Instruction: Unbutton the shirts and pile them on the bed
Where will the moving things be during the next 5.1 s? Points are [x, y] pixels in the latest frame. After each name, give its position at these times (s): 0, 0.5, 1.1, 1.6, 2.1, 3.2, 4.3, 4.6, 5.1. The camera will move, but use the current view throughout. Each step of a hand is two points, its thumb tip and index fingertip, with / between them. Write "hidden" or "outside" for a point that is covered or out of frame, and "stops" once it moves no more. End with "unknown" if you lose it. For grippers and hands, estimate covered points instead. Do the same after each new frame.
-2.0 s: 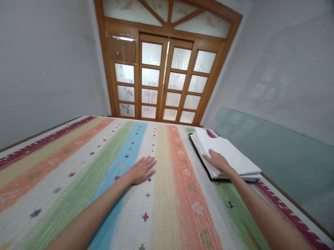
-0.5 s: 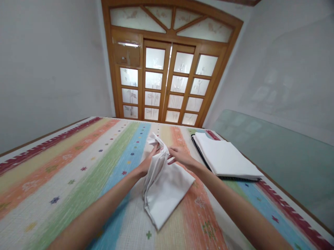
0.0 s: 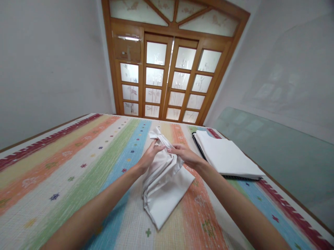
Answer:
white button-up shirt: [164, 181] [163, 180] [158, 163] [155, 162] [155, 165] [153, 155] [148, 154] [133, 151] [141, 151]
left hand: [164, 146]/[162, 137] [161, 140]/[159, 138] [140, 124]/[137, 128] [159, 113]/[154, 118] [162, 128]/[159, 124] [149, 133]/[148, 131] [121, 93]/[118, 96] [142, 104]/[138, 106] [120, 101]/[121, 103]
right hand: [166, 151]/[162, 152] [168, 148]/[166, 154] [199, 124]/[197, 126] [164, 138]/[164, 138] [165, 141]/[160, 131] [159, 126]/[156, 132] [190, 141]/[192, 144] [179, 145]/[176, 141] [173, 168]/[174, 168]

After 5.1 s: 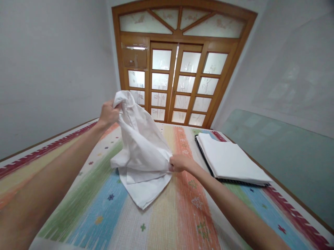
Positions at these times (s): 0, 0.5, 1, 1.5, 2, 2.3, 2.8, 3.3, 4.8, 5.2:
white button-up shirt: [141, 151] [148, 166] [148, 166] [150, 173] [149, 176] [148, 173] [166, 149] [162, 176] [146, 136] [139, 141]
left hand: [122, 106]/[123, 108] [160, 135]/[161, 121] [147, 137]/[146, 126] [158, 150]/[154, 152] [160, 153]/[158, 159] [152, 144]/[151, 150] [132, 115]/[133, 117] [133, 137]/[139, 132] [109, 109]/[106, 109] [101, 112]/[97, 112]
right hand: [171, 169]/[173, 169] [159, 139]/[161, 144] [160, 144]/[161, 149] [160, 148]/[163, 155] [163, 151]/[166, 157] [163, 160]/[165, 163] [201, 106]/[196, 110] [165, 167]/[163, 165] [194, 134]/[185, 125] [194, 157]/[190, 156]

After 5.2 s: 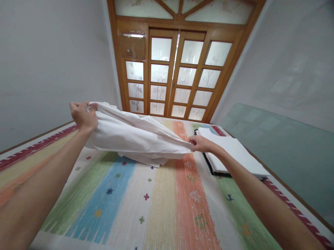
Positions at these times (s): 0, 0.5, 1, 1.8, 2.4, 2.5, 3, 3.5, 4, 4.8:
white button-up shirt: [137, 136] [134, 152] [147, 143] [146, 153] [143, 160] [145, 161] [148, 160] [147, 160] [148, 159] [147, 157]
left hand: [96, 105]/[91, 105] [118, 115]/[115, 114] [104, 118]/[111, 115] [129, 135]/[130, 134] [153, 156]/[161, 145] [158, 158]/[162, 148] [162, 156]/[166, 157] [162, 158]/[164, 157] [161, 160]/[163, 158] [159, 161]/[162, 161]
right hand: [193, 151]/[189, 150] [162, 152]/[164, 146] [191, 107]/[191, 107] [190, 129]/[188, 128] [155, 148]/[158, 154] [159, 149]/[162, 155] [167, 154]/[166, 158] [162, 154]/[161, 158] [162, 154]/[164, 161] [160, 156]/[164, 162]

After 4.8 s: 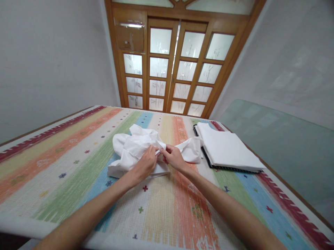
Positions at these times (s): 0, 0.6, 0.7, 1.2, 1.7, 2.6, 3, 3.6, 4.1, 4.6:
white button-up shirt: [146, 150] [145, 150] [145, 150] [145, 151] [148, 152] [154, 160] stops
left hand: [157, 154]/[160, 154] [157, 153]/[159, 154] [157, 153]/[159, 154] [157, 154]/[158, 154] [157, 151]/[154, 152] [145, 138]/[144, 138] [139, 151]/[139, 153] [156, 149]/[156, 145] [157, 150]/[156, 152] [156, 155]/[156, 157]
right hand: [159, 149]/[163, 155] [159, 148]/[163, 153] [159, 149]/[163, 154] [158, 149]/[163, 155] [167, 143]/[169, 147] [153, 139]/[157, 144] [157, 138]/[163, 144] [157, 141]/[161, 148] [157, 144]/[162, 150] [154, 149]/[160, 156]

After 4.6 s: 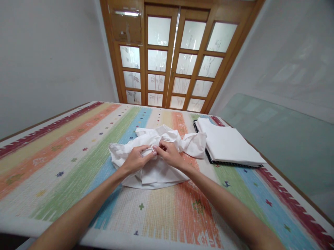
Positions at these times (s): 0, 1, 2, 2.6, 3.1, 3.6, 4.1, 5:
white button-up shirt: [155, 156] [153, 155] [157, 150] [156, 158] stops
left hand: [156, 152]/[156, 154] [153, 157]/[156, 159] [143, 129]/[141, 132] [143, 129]/[144, 134] [141, 148]/[141, 151] [157, 148]/[151, 147] [153, 148]/[154, 151] [152, 154]/[154, 156]
right hand: [153, 146]/[160, 153] [151, 151]/[155, 154] [188, 114]/[187, 120] [155, 134]/[156, 142] [155, 136]/[157, 145] [156, 140]/[160, 144] [154, 145]/[157, 148] [150, 148]/[156, 151]

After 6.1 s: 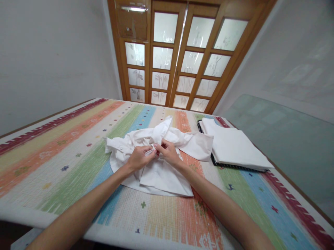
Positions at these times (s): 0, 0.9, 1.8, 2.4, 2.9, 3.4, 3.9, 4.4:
white button-up shirt: [157, 157] [156, 157] [157, 158] [157, 166] [159, 168] [157, 161] stops
left hand: [155, 152]/[156, 156] [154, 151]/[155, 154] [152, 147]/[148, 151] [151, 124]/[148, 126] [165, 146]/[160, 137] [161, 148]/[160, 143] [164, 146]/[164, 146] [162, 148]/[162, 149]
right hand: [153, 145]/[160, 150] [151, 148]/[156, 151] [167, 135]/[169, 139] [165, 124]/[170, 132] [164, 141]/[166, 146] [165, 139]/[165, 142] [162, 144]/[164, 147] [161, 147]/[162, 153]

